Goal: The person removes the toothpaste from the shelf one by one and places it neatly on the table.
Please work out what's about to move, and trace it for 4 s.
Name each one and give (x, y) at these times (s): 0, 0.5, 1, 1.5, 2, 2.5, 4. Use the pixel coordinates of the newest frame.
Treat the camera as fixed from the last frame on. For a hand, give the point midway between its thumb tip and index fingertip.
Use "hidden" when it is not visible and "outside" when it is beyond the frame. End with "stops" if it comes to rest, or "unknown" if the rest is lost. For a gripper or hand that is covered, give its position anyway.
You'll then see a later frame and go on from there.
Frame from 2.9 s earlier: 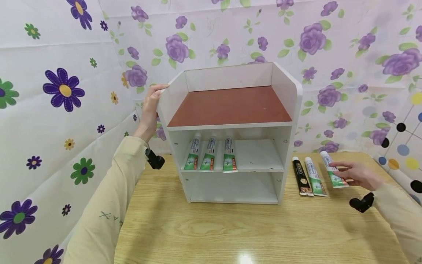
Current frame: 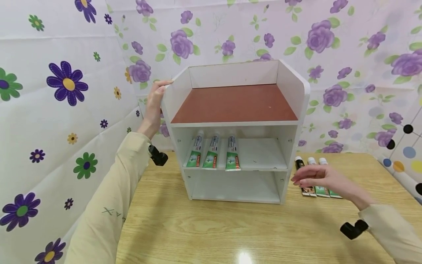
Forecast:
green and white toothpaste tube: (232, 153) (232, 153) (232, 153) (232, 153) (231, 153) (230, 152) (265, 190)
right hand: (295, 178) (268, 173) (248, 156) (234, 150) (227, 151) (225, 152) (270, 190)

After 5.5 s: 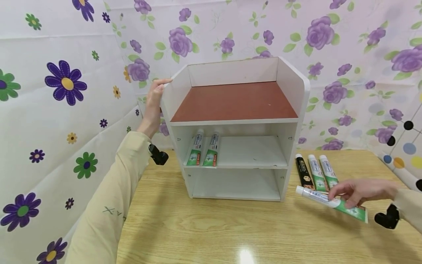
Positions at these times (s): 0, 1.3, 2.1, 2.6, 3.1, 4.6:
green and white toothpaste tube: (331, 203) (344, 172) stops
right hand: (333, 199) (336, 171) (336, 174) (336, 175) (336, 164) (280, 181)

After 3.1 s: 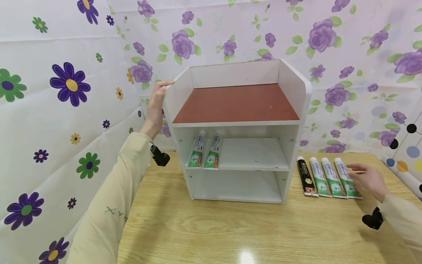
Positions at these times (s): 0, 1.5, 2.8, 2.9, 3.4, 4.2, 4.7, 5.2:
green and white toothpaste tube: (214, 152) (214, 152) (214, 152) (214, 152) (214, 152) (212, 152) (216, 154) (229, 162)
right hand: (339, 167) (281, 183) (226, 149) (223, 148) (212, 148) (208, 150) (213, 151) (226, 161)

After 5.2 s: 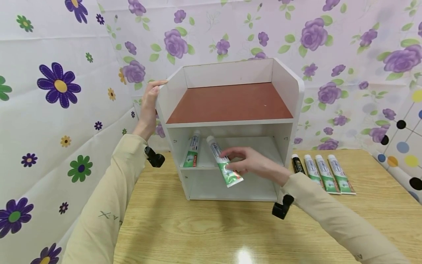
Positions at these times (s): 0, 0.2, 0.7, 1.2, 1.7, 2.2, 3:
green and white toothpaste tube: (224, 161) (229, 170) (250, 195) (279, 207) (303, 208) (320, 205) (336, 183)
right hand: (221, 161) (229, 170) (253, 193) (280, 203) (303, 203) (319, 200) (334, 180)

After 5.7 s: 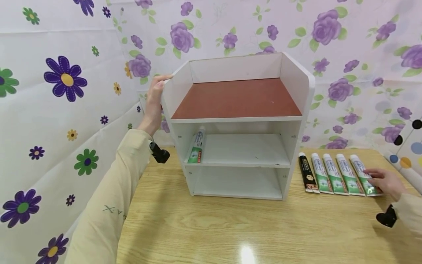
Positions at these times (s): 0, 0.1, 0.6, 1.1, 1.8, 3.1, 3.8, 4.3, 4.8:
right hand: (356, 174) (357, 175) (361, 176) (353, 164) (308, 176) (252, 169) (229, 153) (211, 144) (202, 141)

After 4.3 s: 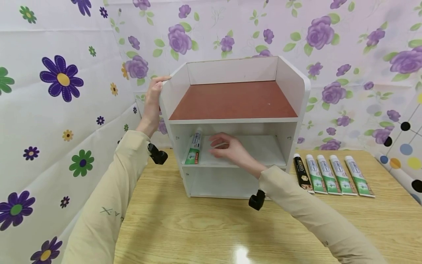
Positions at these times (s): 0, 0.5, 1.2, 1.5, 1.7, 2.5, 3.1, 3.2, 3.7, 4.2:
green and white toothpaste tube: (194, 148) (194, 148) (193, 149) (191, 150) (192, 150) (203, 149) (224, 163) (227, 167) (249, 188) (288, 195)
right hand: (208, 145) (199, 142) (190, 147) (188, 148) (188, 147) (201, 148) (224, 163) (229, 168) (252, 186) (289, 190)

